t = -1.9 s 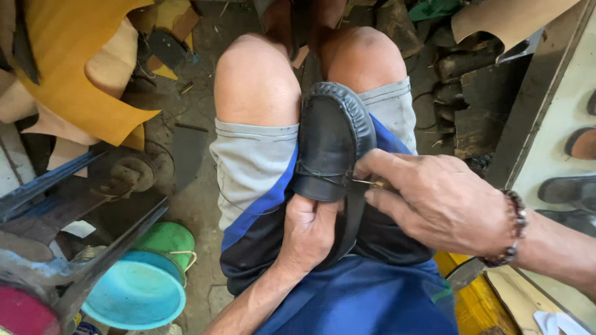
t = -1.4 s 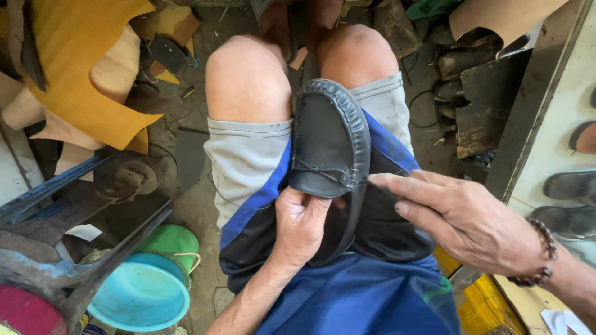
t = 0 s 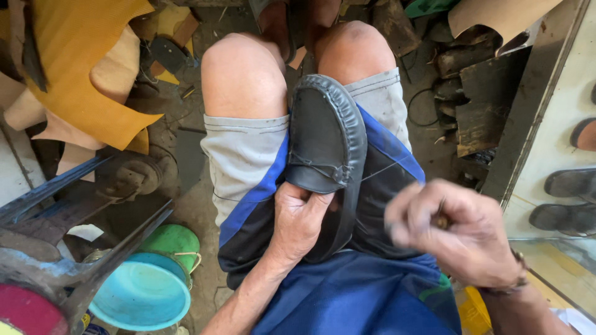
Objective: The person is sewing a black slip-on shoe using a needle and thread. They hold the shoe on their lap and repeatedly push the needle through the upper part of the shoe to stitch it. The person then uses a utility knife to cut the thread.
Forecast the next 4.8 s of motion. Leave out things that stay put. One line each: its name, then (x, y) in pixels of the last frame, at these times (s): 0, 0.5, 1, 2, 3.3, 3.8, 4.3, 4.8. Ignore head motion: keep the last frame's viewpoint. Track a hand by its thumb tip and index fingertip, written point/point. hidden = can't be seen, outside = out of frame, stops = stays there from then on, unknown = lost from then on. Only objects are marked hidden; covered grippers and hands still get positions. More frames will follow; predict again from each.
wooden-handled stitching awl: (440, 221) (414, 219) (419, 227) (437, 182) hidden (410, 183) hidden hidden
black sewing thread: (377, 173) (376, 172) (375, 173) (379, 168) (372, 163) (371, 170) (388, 187) (390, 182)
left hand: (334, 184)/(335, 198) (332, 197)/(330, 209) (332, 196)/(333, 204) (331, 194)/(326, 211) (336, 196)/(322, 221) (315, 214)/(332, 211) (237, 260)/(251, 250) (267, 256)/(284, 232)
right hand: (399, 232)/(422, 239) (416, 194)/(432, 174) (409, 208)/(406, 191) (415, 170)/(412, 135) (395, 152)/(384, 126) (407, 183)/(389, 154) (457, 204)/(455, 198) (547, 145)/(563, 144)

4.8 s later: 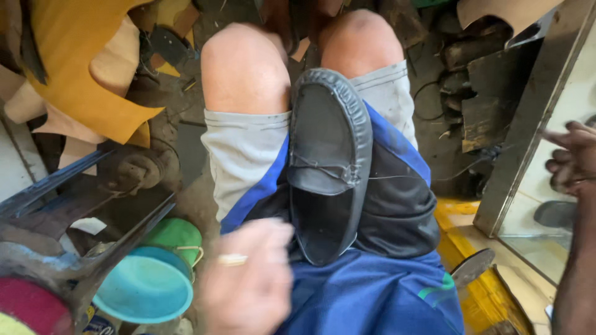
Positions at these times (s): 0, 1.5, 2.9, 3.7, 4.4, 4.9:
black slip-on shoe: (330, 166) (322, 174) (329, 161) (335, 155) stops
wooden-handled stitching awl: hidden (376, 180) (399, 174) (415, 175) (426, 202) (412, 194)
black sewing thread: (396, 177) (352, 177) (365, 178) (379, 175) (388, 160) (388, 160)
left hand: (269, 253)/(287, 228) (317, 224)/(330, 230) (349, 189)/(348, 183) (358, 196)/(354, 196) (341, 178)/(342, 155) (342, 178)/(344, 170)
right hand: (559, 140)/(576, 139) (354, 178)/(366, 174) (361, 191)/(380, 177) (368, 188)/(386, 177) (399, 214)/(410, 179) (382, 201)/(388, 173)

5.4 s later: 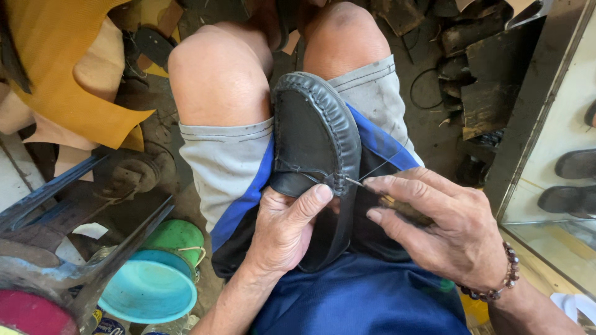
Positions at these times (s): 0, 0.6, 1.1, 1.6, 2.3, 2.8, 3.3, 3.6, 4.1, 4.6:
wooden-handled stitching awl: (400, 206) (400, 209) (392, 211) (371, 193) (370, 186) (384, 191) (385, 189) stops
black sewing thread: (374, 168) (374, 168) (374, 168) (374, 168) (315, 204) (266, 234) (279, 228) (286, 224) (297, 219) (263, 220)
left hand: (328, 191)/(330, 166) (322, 193)/(330, 173) (324, 197)/(328, 161) (324, 192)/(332, 186) (324, 197)/(329, 171) (198, 265)/(215, 240) (310, 191)/(323, 227) (339, 194)/(346, 171) (295, 241)/(312, 224) (178, 263)/(175, 247)
right hand: (371, 211)/(372, 184) (375, 219)/(377, 190) (368, 222)/(367, 192) (366, 212)/(342, 174) (348, 198)/(335, 175) (363, 213)/(359, 176) (364, 198)/(357, 175) (357, 194)/(348, 169) (359, 197)/(356, 173) (357, 199)/(356, 175)

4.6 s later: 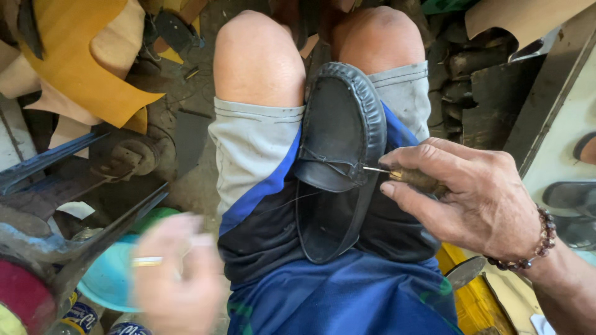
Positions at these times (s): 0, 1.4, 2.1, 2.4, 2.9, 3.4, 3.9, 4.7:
wooden-handled stitching awl: (412, 178) hidden (431, 213) (432, 200) (436, 201) (430, 186) (476, 168) (468, 177)
black sewing thread: (289, 201) hidden (394, 164) (387, 165) (390, 164) (377, 171) (388, 166) (395, 163)
left hand: (196, 235)/(194, 220) (352, 187)/(350, 195) (346, 183)/(336, 199) (346, 184)/(332, 199) (352, 182)/(343, 199) (351, 182)/(341, 192) (350, 182)/(344, 191) (347, 181)/(340, 200)
right hand: (385, 187)/(386, 165) (384, 181)/(373, 166) (391, 218)/(397, 191) (387, 185)/(405, 168) (390, 180)/(409, 171) (384, 178)/(406, 178) (422, 162)/(461, 157) (416, 162)/(451, 157)

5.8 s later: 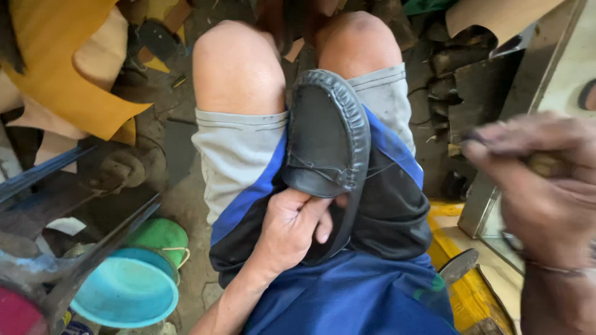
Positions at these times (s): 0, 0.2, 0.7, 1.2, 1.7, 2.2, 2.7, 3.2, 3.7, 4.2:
black slip-on shoe: (327, 165) (328, 165) (327, 169) (327, 169) (326, 171) (320, 179) (323, 172) (323, 172) (293, 156) (271, 159)
wooden-handled stitching awl: (545, 165) (531, 162) (503, 157) (482, 153) (388, 184) (370, 189) (411, 160) (404, 157) (406, 151) (406, 148)
black sewing thread: (386, 167) (382, 165) (391, 184) (387, 169) (359, 185) (353, 184) (362, 167) (363, 154) (356, 153) (340, 154)
left hand: (331, 192)/(343, 210) (318, 209)/(325, 230) (179, 257)/(193, 234) (281, 230)/(278, 201) (316, 215)/(320, 220) (318, 242)/(325, 240) (245, 230)/(256, 218) (327, 210)/(322, 184) (298, 225)/(312, 173) (259, 221)/(269, 193)
right hand: (466, 147)/(511, 152) (441, 167)/(421, 147) (460, 202)/(478, 196) (448, 155)/(468, 118) (347, 209)/(382, 187) (340, 202)/(372, 191) (374, 172)/(386, 165) (367, 170)/(380, 156) (368, 167)/(378, 153) (365, 164)/(377, 152)

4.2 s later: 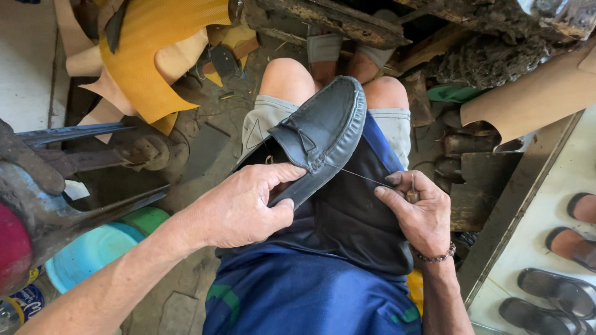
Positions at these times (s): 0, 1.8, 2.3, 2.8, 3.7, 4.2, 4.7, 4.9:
black slip-on shoe: (312, 149) (347, 160) stops
wooden-handled stitching awl: (412, 195) outside outside hidden hidden hidden hidden hidden
black sewing thread: (359, 175) hidden hidden (302, 177) (374, 150) (395, 91) hidden hidden
green utility knife: hidden outside outside (551, 9) (391, 196) (371, 191) (438, 199) (431, 187)
right hand: (377, 188)/(389, 181) outside unknown

